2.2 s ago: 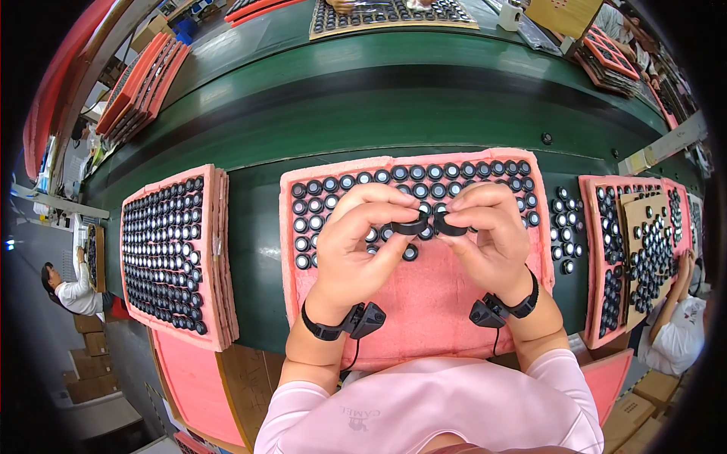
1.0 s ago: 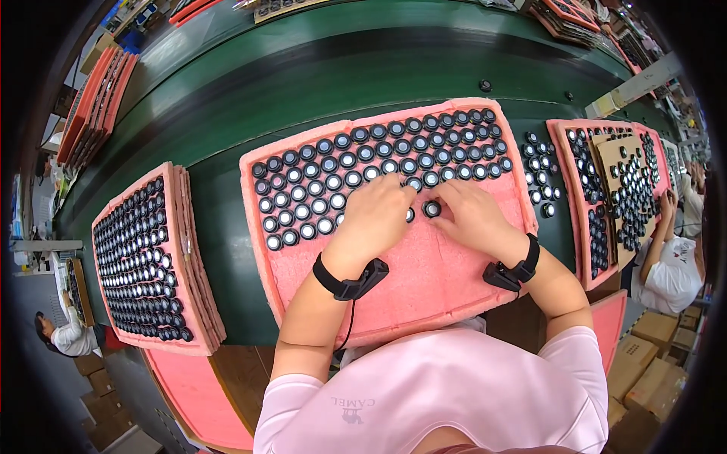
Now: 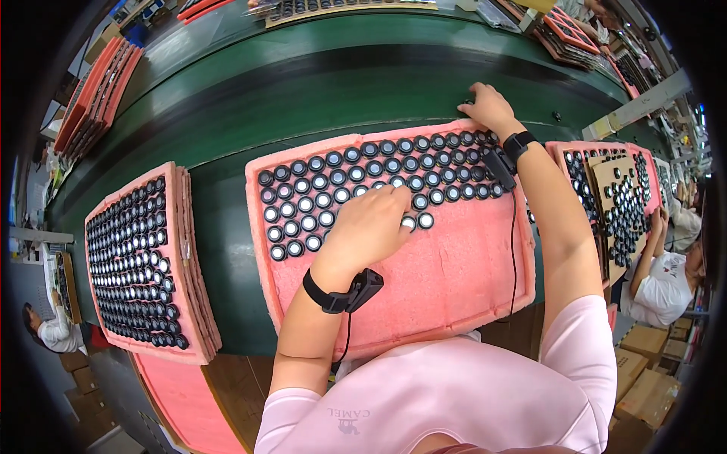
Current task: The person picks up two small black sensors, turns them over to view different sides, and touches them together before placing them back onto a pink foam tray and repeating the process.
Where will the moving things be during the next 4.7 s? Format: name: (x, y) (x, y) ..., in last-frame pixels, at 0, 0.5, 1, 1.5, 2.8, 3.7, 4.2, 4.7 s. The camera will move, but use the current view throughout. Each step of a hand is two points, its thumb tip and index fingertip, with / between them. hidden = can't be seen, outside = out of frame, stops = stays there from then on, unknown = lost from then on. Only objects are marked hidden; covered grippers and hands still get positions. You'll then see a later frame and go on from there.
small round black sensor: (446, 129) (397, 147) (435, 194) (438, 191) (425, 193) (445, 222) stops
left hand: (403, 224)/(401, 209) (398, 203)/(395, 193) (358, 203)/(350, 192) (420, 231)/(404, 185) (413, 211)/(409, 179) (414, 199)/(408, 180) (423, 225)/(424, 203) (455, 270)/(461, 258)
right hand: (466, 102)/(474, 93) (397, 161)/(390, 132) (409, 219)/(408, 192) (419, 212)/(421, 200) (414, 209)/(413, 189) (455, 233)/(453, 223) (469, 232)/(468, 224) (537, 249)/(543, 238)

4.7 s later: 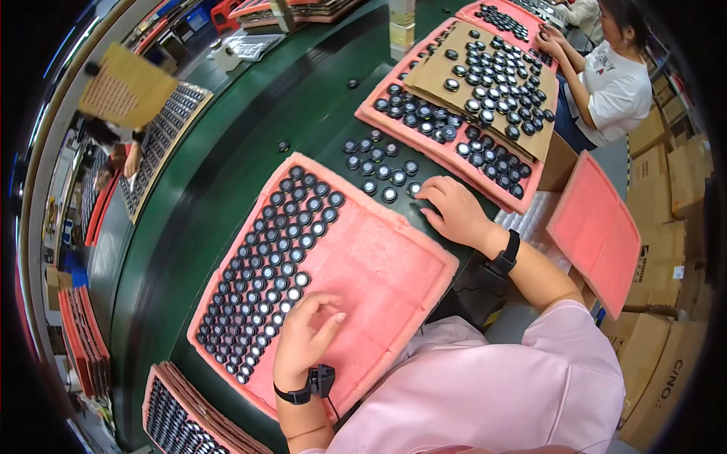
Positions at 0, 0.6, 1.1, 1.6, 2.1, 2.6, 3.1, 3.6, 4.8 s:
small round black sensor: (284, 146) (284, 146) (266, 167) (253, 183) (263, 186) (299, 299) (286, 355) (280, 356) (276, 328)
small round black sensor: (352, 83) (352, 83) (352, 83) (352, 83) (352, 83) (352, 83) hidden hidden (292, 278)
left hand: (338, 315)/(335, 303) (266, 188)/(267, 194) (254, 173)/(242, 175) (249, 175)/(246, 175) (252, 186)/(259, 188) (302, 310)/(302, 304) (286, 362)/(283, 355) (278, 360)/(274, 351) (270, 333)/(270, 327)
right hand: (425, 213)/(419, 200) (428, 209)/(416, 193) (427, 211)/(414, 195) (429, 205)/(420, 186) (428, 200)/(421, 188) (336, 149)/(329, 134) (298, 135)/(296, 127) (249, 223)/(245, 213) (292, 296)/(284, 284)

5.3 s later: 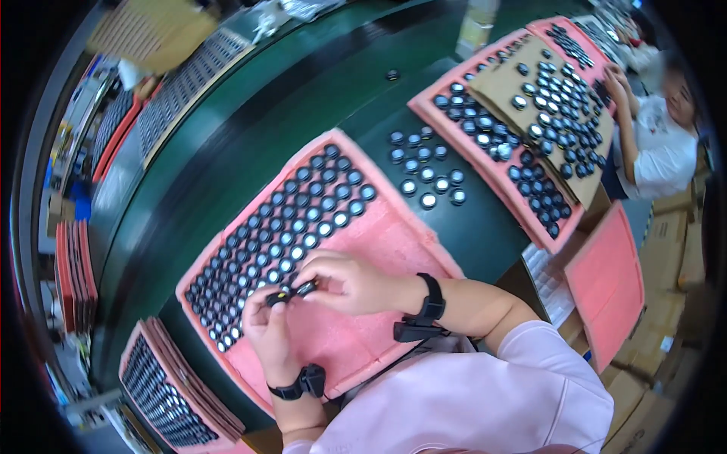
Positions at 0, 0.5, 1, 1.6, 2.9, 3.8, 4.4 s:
small round black sensor: (278, 297) (223, 340) (203, 350) (203, 356) (291, 310) (283, 312) (293, 318)
small round black sensor: (306, 288) (307, 298) (304, 294) (301, 294) (310, 291) (306, 290) (311, 244)
left hand: (282, 301)/(274, 289) (305, 309)/(293, 296) (304, 312)/(275, 293) (306, 312)/(286, 298) (294, 307)/(288, 302) (276, 310)/(268, 302) (324, 296)/(320, 286)
right hand: (312, 297)/(300, 286) (324, 301)/(308, 289) (329, 298)/(312, 284) (329, 296)/(314, 281) (310, 296)/(300, 290) (307, 296)/(300, 287) (347, 230)/(332, 219)

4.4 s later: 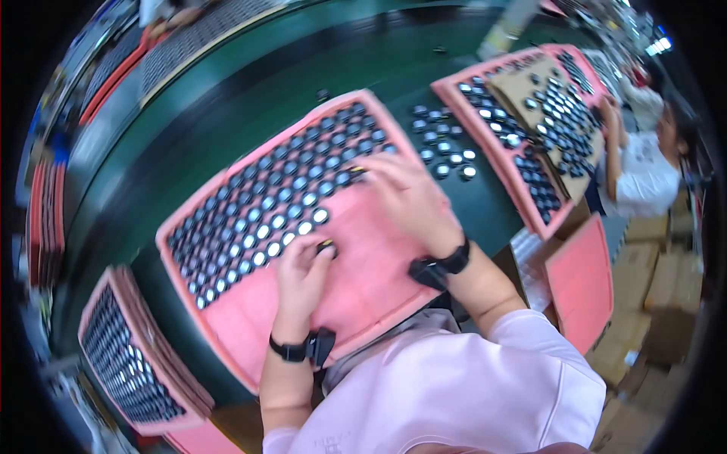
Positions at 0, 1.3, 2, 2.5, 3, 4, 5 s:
small round black sensor: (326, 247) (301, 220) stops
small round black sensor: (357, 170) (343, 207) (319, 210) stops
small round black sensor: (323, 95) (323, 95) (323, 95) (294, 134) (245, 215) (333, 204) (326, 199)
left hand: (327, 250)/(324, 239) (364, 266)/(356, 239) (363, 264)/(358, 239) (359, 263)/(358, 242) (346, 257)/(349, 244) (324, 209)/(305, 177) (301, 208)/(305, 186)
right hand: (370, 179)/(357, 165) (373, 208)/(368, 194) (308, 173)/(302, 154) (259, 130)/(255, 122) (258, 226)/(239, 210) (335, 188)/(325, 182) (322, 208)/(306, 176)

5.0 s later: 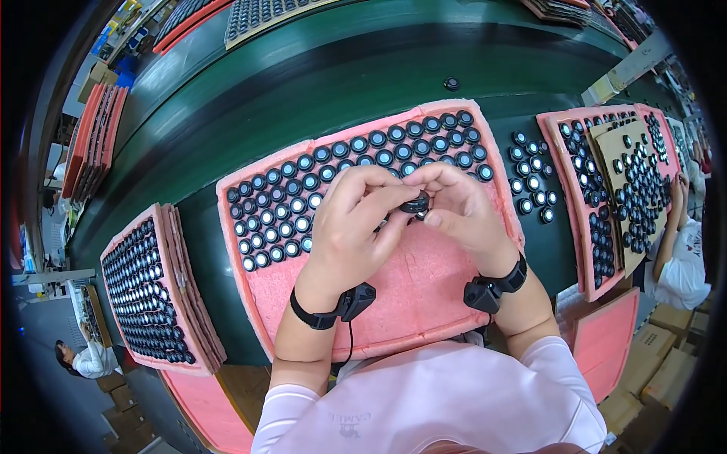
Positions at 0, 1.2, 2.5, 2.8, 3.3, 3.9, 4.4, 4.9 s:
small round black sensor: (415, 203) (419, 202) (418, 208) (461, 190) (462, 210) (449, 207) stops
small round black sensor: (451, 83) (451, 83) (451, 83) (451, 83) (451, 83) (451, 83) (321, 111) (326, 159)
left hand: (394, 210)/(408, 192) (400, 212)/(404, 190) (408, 202)/(402, 173) (416, 206)/(411, 180) (444, 253)/(444, 222) (443, 253)/(439, 223) (376, 207)/(356, 192) (340, 212)/(333, 200)
right hand: (421, 220)/(411, 180) (416, 217)/(421, 192) (408, 207)/(408, 193) (459, 196)/(458, 178) (476, 218)/(472, 207) (414, 163)/(412, 148) (333, 112)/(328, 103) (330, 161)/(324, 148)

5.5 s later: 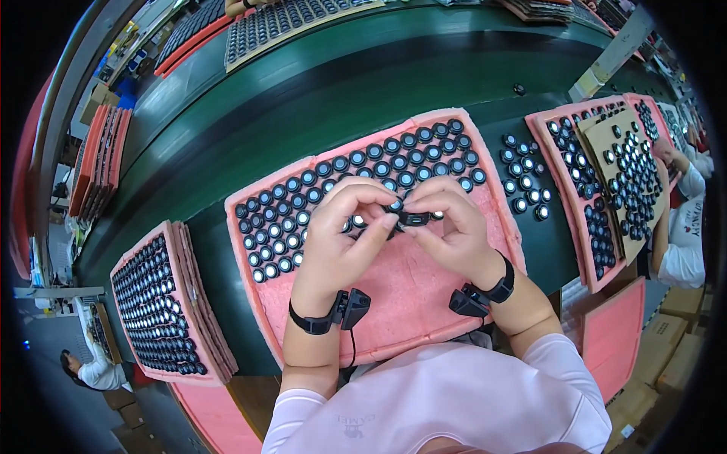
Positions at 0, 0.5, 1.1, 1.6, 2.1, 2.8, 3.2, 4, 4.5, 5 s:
small round black sensor: (413, 218) (407, 219) (412, 214) (416, 223) (417, 213) (436, 198) (447, 189) (459, 207) (451, 210) hidden
small round black sensor: (519, 89) (519, 89) (519, 89) (519, 89) (519, 89) (519, 89) (519, 89) (519, 89) (427, 115) (241, 204)
left hand: (394, 217)/(390, 199) (412, 236)/(404, 194) (408, 233)/(408, 195) (406, 232)/(400, 211) (411, 224)/(404, 196) (411, 210)/(407, 186) (403, 196)/(397, 178) (395, 193)/(396, 184) (368, 177)/(369, 170) (338, 191)/(314, 160)
right hand: (406, 230)/(409, 208) (418, 215)/(421, 187) (422, 218)/(416, 195) (420, 233)/(420, 208) (421, 223)/(422, 201) (413, 214)/(412, 195) (453, 197)/(451, 180) (481, 191)/(479, 180) (428, 101)/(434, 93) (346, 169)/(322, 175)

